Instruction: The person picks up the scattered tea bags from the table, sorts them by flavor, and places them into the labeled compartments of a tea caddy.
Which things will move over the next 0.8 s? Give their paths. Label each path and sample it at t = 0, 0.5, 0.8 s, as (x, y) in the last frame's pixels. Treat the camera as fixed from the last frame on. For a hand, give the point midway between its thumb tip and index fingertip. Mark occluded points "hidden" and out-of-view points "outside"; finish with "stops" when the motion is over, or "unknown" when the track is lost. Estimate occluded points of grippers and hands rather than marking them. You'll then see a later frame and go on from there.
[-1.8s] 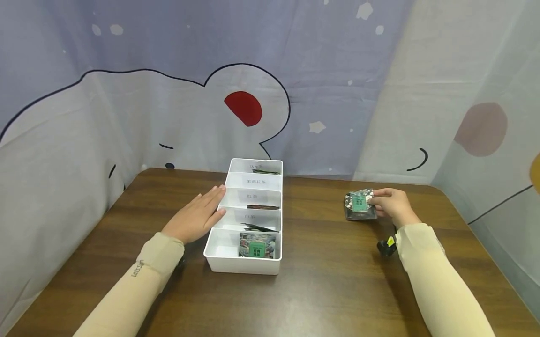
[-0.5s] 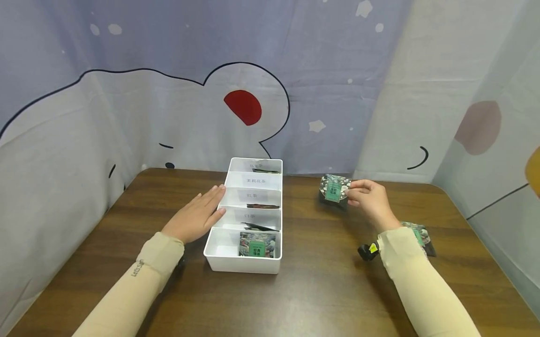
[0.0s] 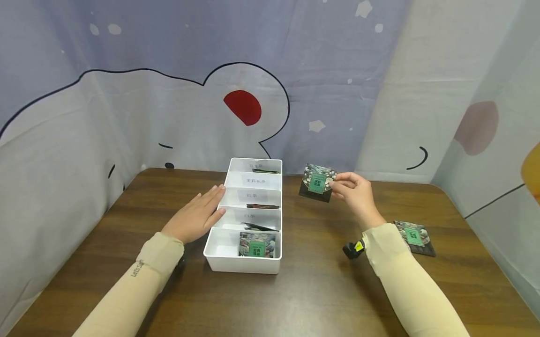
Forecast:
green-labeled floral tea bag packet: (317, 183) (300, 174) (289, 169)
right hand: (328, 181) (310, 173) (301, 170)

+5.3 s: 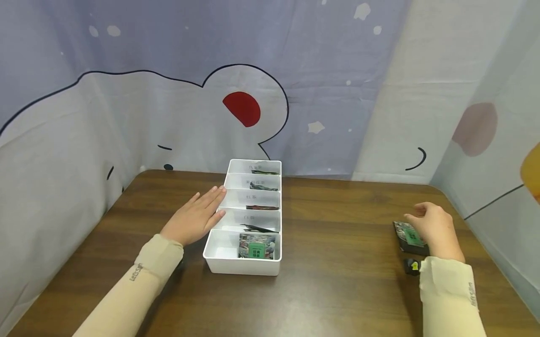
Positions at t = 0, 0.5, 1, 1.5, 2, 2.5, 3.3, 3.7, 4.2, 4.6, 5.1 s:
green-labeled dark tea bag packet: (411, 237) (412, 238) (411, 237) (405, 236) (397, 231) (385, 216) (351, 210) (331, 206) (298, 209) (270, 214) (260, 228)
right hand: (406, 211) (411, 228) (409, 230) (409, 229) (403, 222) (392, 207) (361, 198) (343, 196) (313, 198) (286, 205) (273, 220)

